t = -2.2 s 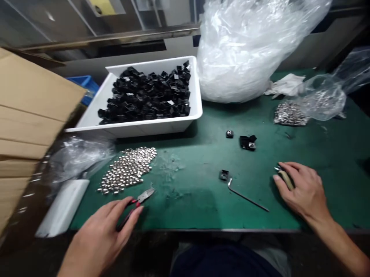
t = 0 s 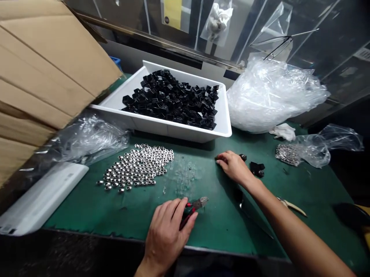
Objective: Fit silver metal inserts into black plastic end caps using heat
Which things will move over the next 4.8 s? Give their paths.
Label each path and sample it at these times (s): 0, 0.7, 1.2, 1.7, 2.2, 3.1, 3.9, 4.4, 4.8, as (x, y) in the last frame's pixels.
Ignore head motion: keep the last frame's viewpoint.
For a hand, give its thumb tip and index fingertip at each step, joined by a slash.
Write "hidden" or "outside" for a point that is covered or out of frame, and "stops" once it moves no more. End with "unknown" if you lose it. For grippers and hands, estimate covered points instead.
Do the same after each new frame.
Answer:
red-handled cutting pliers: (192, 207) (195, 216) (191, 215) (187, 211) (206, 195) (234, 195) (230, 197) (225, 163) (229, 167)
left hand: (190, 213)/(187, 201) (199, 228)/(186, 212) (191, 224)/(184, 208) (188, 218)/(184, 206) (208, 205)/(202, 193) (237, 204)/(228, 191) (235, 201)/(224, 193) (232, 158)/(223, 166) (233, 170)/(228, 170)
right hand: (216, 161)/(216, 159) (217, 170)/(222, 171) (216, 110)/(212, 109) (240, 161)/(236, 155) (293, 214)/(289, 208) (276, 216)/(271, 212) (275, 217)/(269, 212) (271, 217)/(267, 212) (269, 219)/(265, 211)

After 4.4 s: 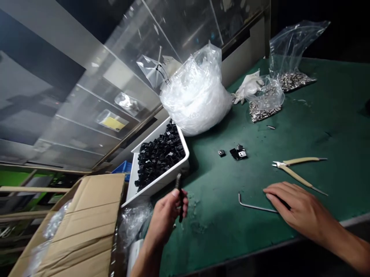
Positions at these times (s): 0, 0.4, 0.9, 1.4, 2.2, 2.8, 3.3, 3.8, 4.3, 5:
red-handled cutting pliers: (179, 194) (190, 190) (207, 178) (213, 160) (219, 198) stops
black plastic end cap with silver insert: (242, 154) (242, 154) (242, 154) (242, 154) (242, 154) (242, 154) (243, 151) (251, 144) hidden hidden
left hand: (178, 188)/(187, 193) (190, 193)/(197, 189) (208, 183)/(211, 178) (212, 167)/(208, 160) (216, 208)/(212, 196) stops
right hand: (270, 196)/(264, 192) (270, 198)/(264, 193) (268, 194)/(261, 191) (269, 190)/(262, 188) (217, 151)/(216, 146) (248, 151)/(234, 145) (240, 158)/(239, 150) (245, 148)/(241, 145) (235, 156)/(238, 148) (232, 157)/(227, 150)

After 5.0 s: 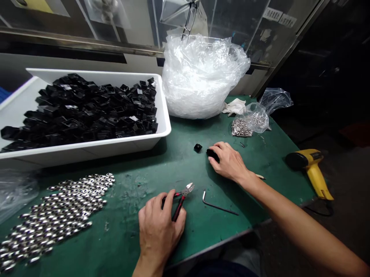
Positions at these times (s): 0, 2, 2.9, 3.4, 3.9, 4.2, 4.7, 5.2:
red-handled cutting pliers: (182, 198) (171, 202) (165, 212) (161, 219) (158, 192) (150, 199) (148, 201) (148, 204)
yellow heat gun: (308, 163) (308, 163) (308, 163) (296, 177) (279, 196) (259, 194) (246, 187) (243, 189)
black plastic end cap with silver insert: hidden (181, 182) (170, 189) (164, 194) (160, 173) (154, 178) (156, 184) (157, 186)
left hand: (177, 206)/(174, 191) (165, 215)/(163, 205) unknown
right hand: (211, 157)/(208, 149) (208, 196)/(202, 182) (279, 179)/(292, 168) unknown

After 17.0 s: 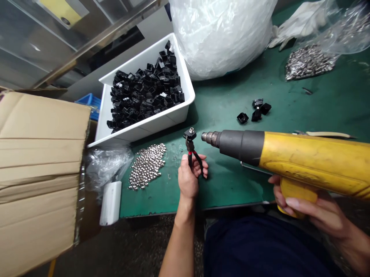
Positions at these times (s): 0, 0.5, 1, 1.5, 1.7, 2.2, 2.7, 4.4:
red-handled cutting pliers: (191, 153) (196, 153) (196, 153) (197, 153) (196, 153) (198, 153) (200, 153) (193, 154)
yellow heat gun: (298, 160) (298, 160) (298, 160) (299, 160) (299, 160) (302, 160) (304, 159) (313, 161)
black plastic end cap with silver insert: (190, 135) (195, 135) (195, 135) (196, 135) (196, 134) (197, 135) (200, 134) (193, 137)
left hand: (185, 155)/(205, 158) (188, 156)/(207, 158) (188, 156)/(207, 158) (188, 156)/(207, 158) (189, 156)/(207, 158) (190, 156)/(208, 158) (191, 155)/(209, 159) (196, 159)/(191, 150)

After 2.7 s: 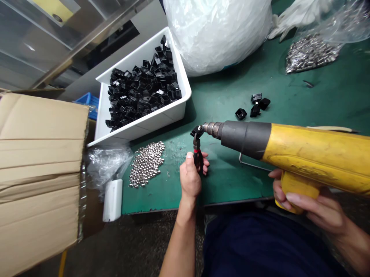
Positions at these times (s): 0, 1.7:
yellow heat gun: (303, 155) (312, 157)
black plastic end cap with silver insert: (197, 132) (191, 135)
left hand: (188, 153)/(207, 156) (193, 157)/(189, 148)

